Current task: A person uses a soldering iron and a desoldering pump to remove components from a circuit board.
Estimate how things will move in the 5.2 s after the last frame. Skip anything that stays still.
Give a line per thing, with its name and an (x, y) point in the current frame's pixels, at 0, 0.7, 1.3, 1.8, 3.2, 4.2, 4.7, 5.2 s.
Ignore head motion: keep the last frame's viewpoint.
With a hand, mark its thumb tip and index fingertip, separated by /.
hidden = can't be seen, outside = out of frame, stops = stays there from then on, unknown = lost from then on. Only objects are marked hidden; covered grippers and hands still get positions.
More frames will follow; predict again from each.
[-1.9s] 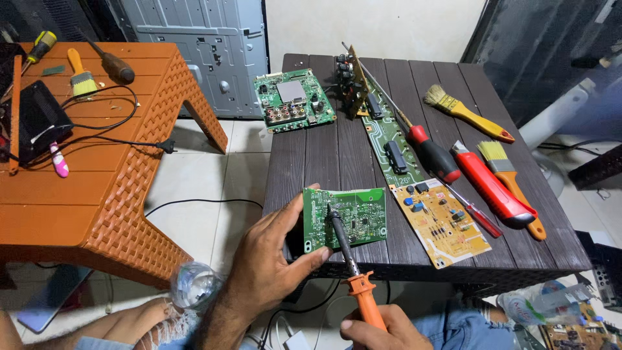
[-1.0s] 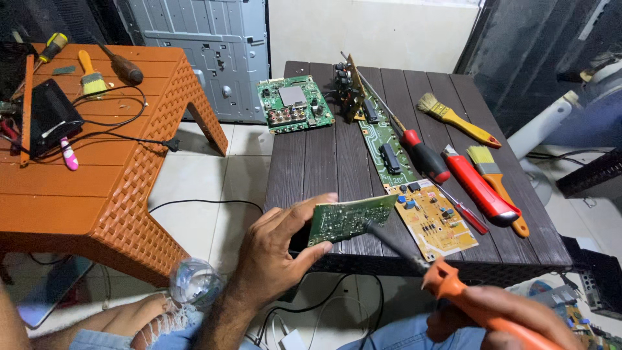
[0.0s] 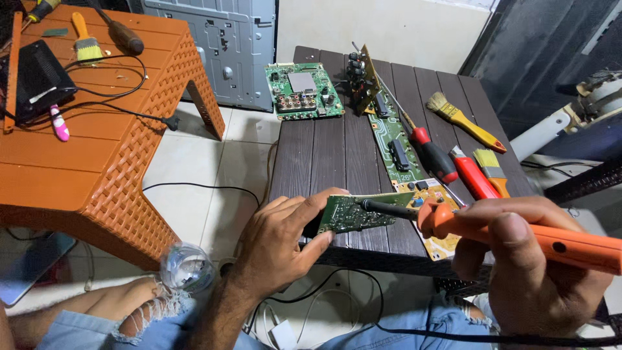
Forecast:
orange-handled soldering iron: (437, 220) (434, 217) (425, 205) (406, 186) (398, 188) stops
right hand: (507, 214)/(472, 218) (505, 210)/(469, 213) (478, 178)/(454, 197) (436, 140)/(423, 172) (414, 148)/(408, 178) (408, 144)/(407, 181) (408, 145)/(406, 179) (404, 145)/(410, 176)

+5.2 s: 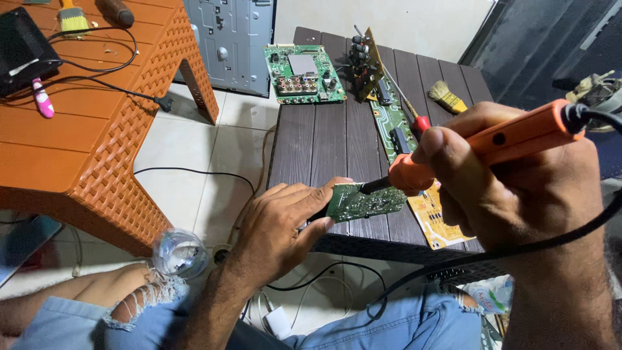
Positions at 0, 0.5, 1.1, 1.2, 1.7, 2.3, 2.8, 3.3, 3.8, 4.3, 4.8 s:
orange-handled soldering iron: (411, 174) (411, 174) (410, 173) (411, 172) (411, 170) (411, 169) (417, 177) (444, 237) (450, 228) stops
right hand: (425, 129)/(427, 163) (430, 130)/(425, 161) (429, 128)/(426, 161) (428, 127)/(426, 161) (435, 129)/(421, 156) (437, 127)/(426, 161) (453, 148)/(435, 173) (486, 257)/(463, 247) (498, 248)/(466, 239) (499, 243)/(466, 243) (496, 244)/(464, 244)

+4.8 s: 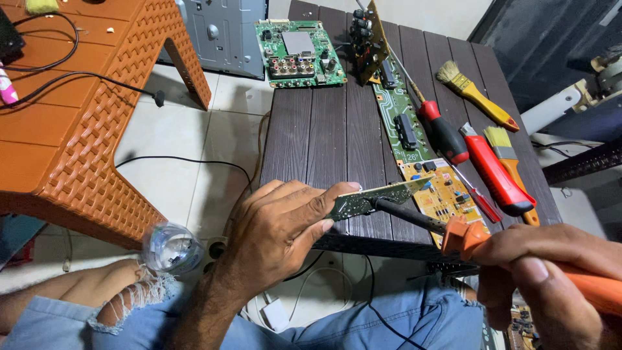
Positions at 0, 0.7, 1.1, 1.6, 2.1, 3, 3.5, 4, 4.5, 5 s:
small green circuit board with brown reverse side: (373, 200) (373, 200) (373, 199) (373, 199) (374, 199) (374, 199) (368, 187) (363, 182) (334, 190) (305, 192)
orange-handled soldering iron: (465, 238) (467, 227) (465, 223) (464, 222) (463, 221) (462, 221) (441, 270) (421, 294) (394, 285) (361, 283)
left hand: (329, 224)/(353, 182) (328, 224)/(353, 183) (327, 223)/(352, 182) (327, 224)/(353, 183) (327, 225)/(352, 182) (328, 224)/(352, 182) (334, 216)/(333, 167) (343, 227)/(329, 160) (317, 210)/(301, 149) (245, 166)/(301, 142)
right hand: (521, 259)/(481, 255) (529, 235)/(488, 241) (531, 232)/(489, 230) (527, 228)/(488, 229) (526, 229)/(487, 231) (526, 231)/(488, 230) (433, 325)/(439, 282) (414, 342)/(407, 335) (400, 338)/(404, 298) (383, 342)/(372, 293)

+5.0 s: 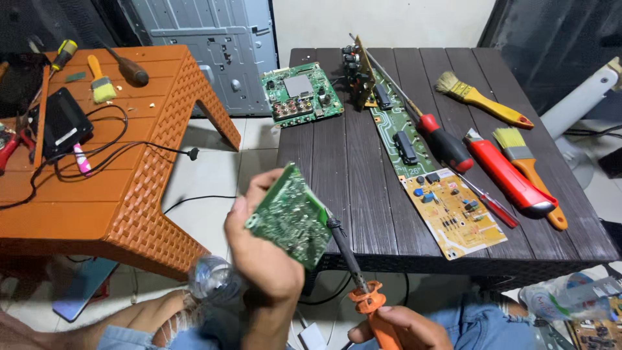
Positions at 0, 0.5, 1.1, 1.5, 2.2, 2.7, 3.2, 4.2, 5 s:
orange-handled soldering iron: (369, 298) (360, 286) (350, 278) (350, 279) (350, 282) (358, 279) stops
left hand: (238, 203)/(286, 176) (250, 193)/(291, 185) (252, 197)/(289, 161) (254, 199)/(293, 161) (252, 202)/(292, 162) stops
right hand: outside/(383, 308) (371, 333)/(379, 299) (359, 323)/(371, 289) (363, 327)/(367, 291) (367, 327)/(366, 297) (367, 316)/(366, 288) (376, 319)/(375, 289) stops

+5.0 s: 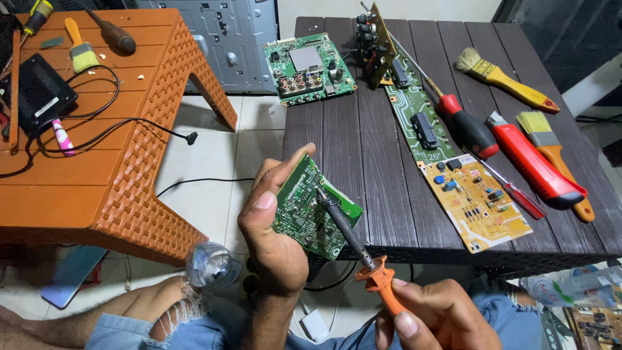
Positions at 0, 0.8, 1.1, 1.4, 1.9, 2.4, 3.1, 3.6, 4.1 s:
small green circuit board with brown reverse side: (316, 207) (313, 207) (316, 204) (324, 201) (326, 206) (342, 218) (362, 189) (358, 188) (358, 199)
orange-handled soldering iron: (377, 276) (376, 272) (435, 263) (430, 290) (402, 302) (412, 299) (470, 298) (468, 299) (478, 297)
left hand: (266, 196)/(310, 149) (264, 200)/(303, 153) (261, 185)/(299, 141) (273, 183)/(311, 142) (275, 195)/(306, 139) (294, 185)/(327, 149) (320, 119)/(345, 149) (309, 127)/(340, 118) (327, 155)/(338, 120)
right hand: (398, 317)/(396, 289) (401, 315)/(398, 284) (457, 321)/(461, 279) (452, 344)/(455, 300) (421, 348)/(418, 310) (430, 345)/(432, 309) (481, 341)/(483, 306) (483, 340)/(487, 311) (490, 344)/(497, 314)

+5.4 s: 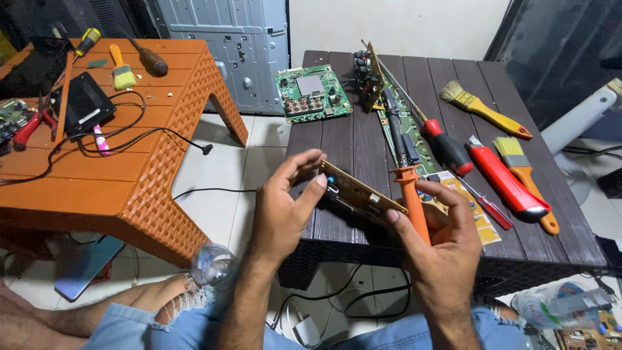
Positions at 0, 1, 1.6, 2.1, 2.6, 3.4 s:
small green circuit board with brown reverse side: (362, 194) (376, 227) (379, 234) (377, 233) (361, 204) (369, 241)
orange-handled soldering iron: (406, 176) (439, 256) (444, 271) (430, 255) (426, 276) (403, 298)
left hand: (322, 177)/(322, 153) (332, 227)/(322, 197) (333, 250)/(336, 219) (345, 260)/(334, 228) (351, 236)/(333, 206) (360, 209)/(361, 200)
right hand: (391, 213)/(419, 185) (415, 291)/(463, 269) (416, 302)/(469, 283) (408, 285)/(453, 272) (450, 291)/(422, 271) (417, 331)/(410, 307)

